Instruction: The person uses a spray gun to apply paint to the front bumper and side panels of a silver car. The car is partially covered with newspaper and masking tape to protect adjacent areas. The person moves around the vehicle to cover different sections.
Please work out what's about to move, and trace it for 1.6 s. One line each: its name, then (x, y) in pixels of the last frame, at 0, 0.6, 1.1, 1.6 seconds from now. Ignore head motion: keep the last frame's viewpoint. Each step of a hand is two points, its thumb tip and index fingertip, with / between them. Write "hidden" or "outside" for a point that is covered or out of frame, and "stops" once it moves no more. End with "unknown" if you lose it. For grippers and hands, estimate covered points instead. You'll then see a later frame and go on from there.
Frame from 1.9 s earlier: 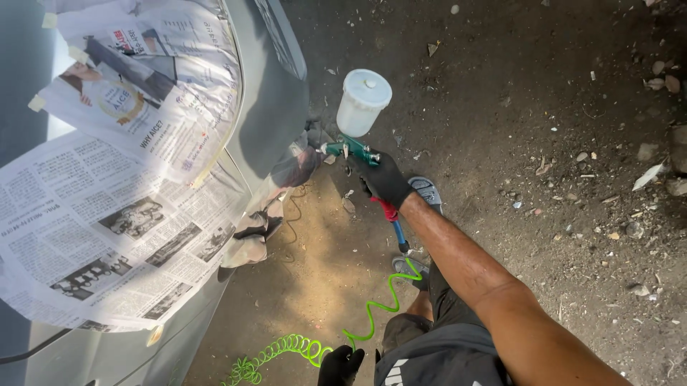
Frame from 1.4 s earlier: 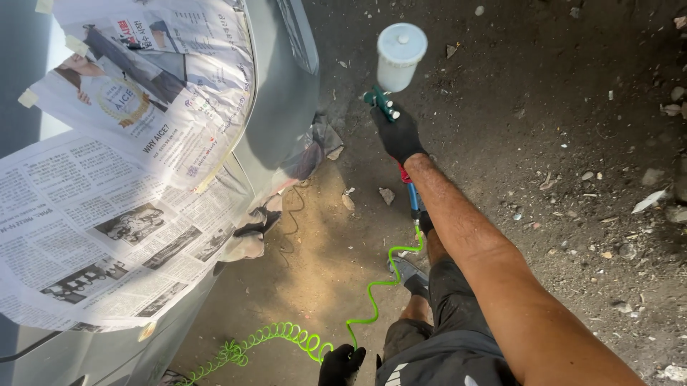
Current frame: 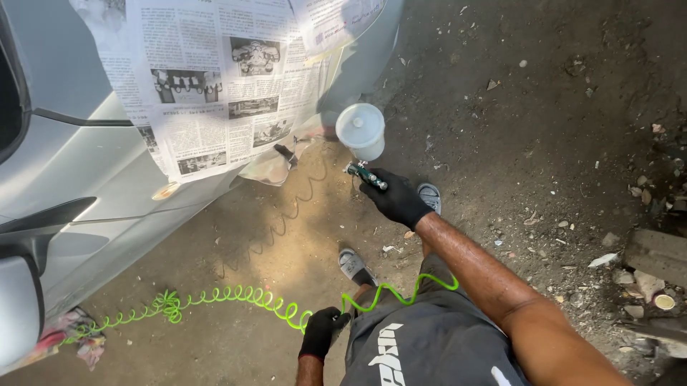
green spray gun with white cup: (363, 167) (332, 210) (379, 155) (433, 118)
green coiled air hose: (291, 313) (233, 326) (253, 317) (268, 310)
left hand: (348, 317)/(340, 322) (264, 339)/(258, 344) (289, 334)/(278, 333) (315, 328)/(306, 332)
right hand: (363, 185)/(367, 175) (320, 223)/(324, 221) (365, 167)/(368, 164) (413, 123)/(413, 130)

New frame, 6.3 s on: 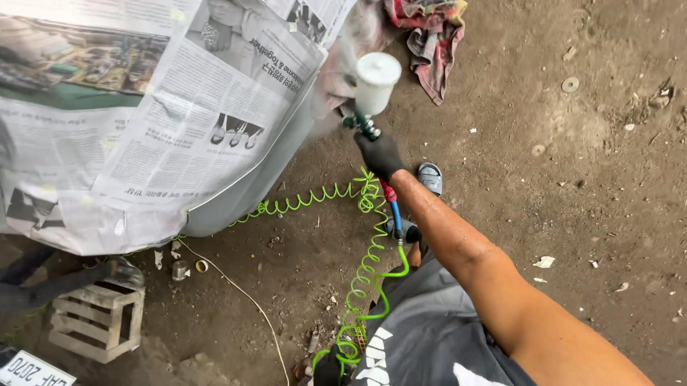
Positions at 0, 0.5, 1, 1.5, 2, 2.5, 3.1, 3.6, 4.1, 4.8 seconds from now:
green spray gun with white cup: (365, 116) (378, 110) (322, 225) (368, 192) (317, 235) (321, 230) (347, 199) (356, 189) (304, 250) (326, 223)
green coiled air hose: hidden (354, 256) (300, 302) (295, 310) (295, 308) (295, 307) (298, 303) (295, 293) (292, 304) (309, 295)
right hand: (355, 141)/(361, 146) (364, 128)/(370, 131) (318, 239)/(323, 228) (356, 203)/(357, 201) (316, 248)/(318, 239) (319, 240)/(322, 235) (338, 208)/(341, 204) (345, 193)/(342, 198) (305, 265)/(307, 258) (323, 245)/(328, 231)

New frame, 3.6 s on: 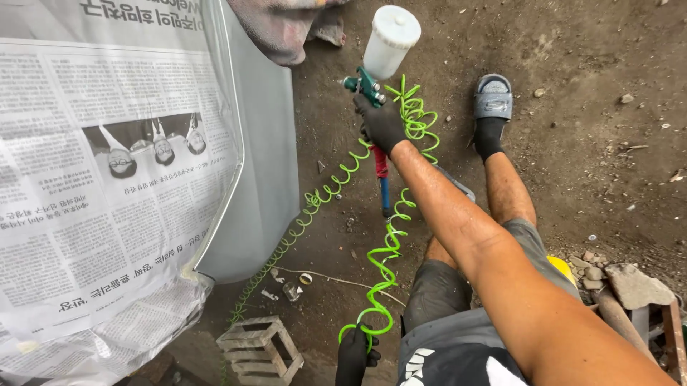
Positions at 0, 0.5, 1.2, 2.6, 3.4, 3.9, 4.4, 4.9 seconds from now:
green spray gun with white cup: (369, 81) (339, 213) (306, 149) (304, 385) (292, 380) (364, 301) (376, 309) (352, 308)
green coiled air hose: (383, 263) (382, 281) (392, 266) (355, 349) (360, 331) (352, 369) (401, 337) (415, 309)
left hand: (360, 323)/(370, 330) (380, 320)/(387, 333) (400, 328)/(415, 330) (349, 377)/(362, 370) (356, 364)/(367, 356) outside (415, 384)/(422, 372) (409, 380)/(419, 379)
right hand: (358, 98)/(358, 109) (351, 234)/(351, 221) (324, 193)/(323, 162) outside outside/(313, 382) (376, 326)/(374, 299) (398, 338)/(402, 319) (366, 340)/(371, 316)

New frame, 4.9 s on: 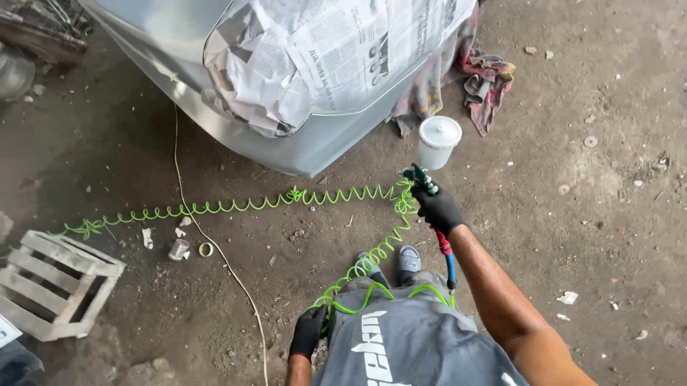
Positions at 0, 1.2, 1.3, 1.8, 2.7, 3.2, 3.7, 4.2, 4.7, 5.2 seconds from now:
green spray gun with white cup: (422, 173) (431, 129) (426, 132) (374, 181) (400, 187) (383, 191) (281, 215) (256, 224) (171, 198) (219, 226)
green coiled air hose: (371, 258) (400, 237) (394, 237) (376, 268) (351, 289) (359, 286) (272, 319) (236, 289) (173, 265) (158, 257)
left hand: (325, 305)/(329, 312) (378, 287)/(382, 292) (381, 296)/(382, 300) (350, 348)/(350, 342) (329, 354)/(330, 354) (334, 364)/(333, 368) (269, 372)/(265, 370) (216, 340)/(215, 340) (139, 302)/(143, 303) (97, 292)/(99, 291)
right hand: (413, 191)/(414, 191) (427, 143)/(425, 135) (420, 146)/(420, 136) (372, 190)/(375, 193) (397, 198)/(395, 204) (380, 209)/(383, 210) (286, 237)/(289, 225) (254, 243)/(258, 231) (172, 214)/(181, 205) (201, 232)/(212, 233)

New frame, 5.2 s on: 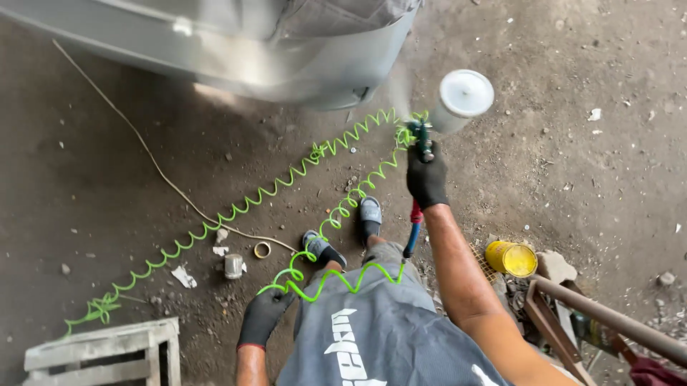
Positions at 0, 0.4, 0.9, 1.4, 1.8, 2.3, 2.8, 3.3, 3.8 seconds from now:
green spray gun with white cup: (428, 129) (380, 131) (359, 132) (298, 121) (265, 124) (230, 79) (220, 58) (98, 72) (226, 102)
green coiled air hose: (327, 225) (326, 224) (310, 240) (282, 257) (257, 252) (196, 207) (104, 154) (55, 158) (99, 170)
left hand: (294, 293)/(286, 297) (289, 289)/(282, 286) (285, 295)/(281, 294) (254, 319)/(256, 318) (208, 311)/(212, 311) (143, 240)/(150, 245) (59, 190)/(62, 198) outside outside
right hand: (407, 148)/(413, 146) (371, 154)/(376, 151) (356, 154)/(361, 141) (290, 147)/(298, 133) (258, 151)/(267, 135) (224, 102)/(231, 86) (201, 80)/(217, 76) (80, 88)/(96, 97) (200, 107)/(215, 111)

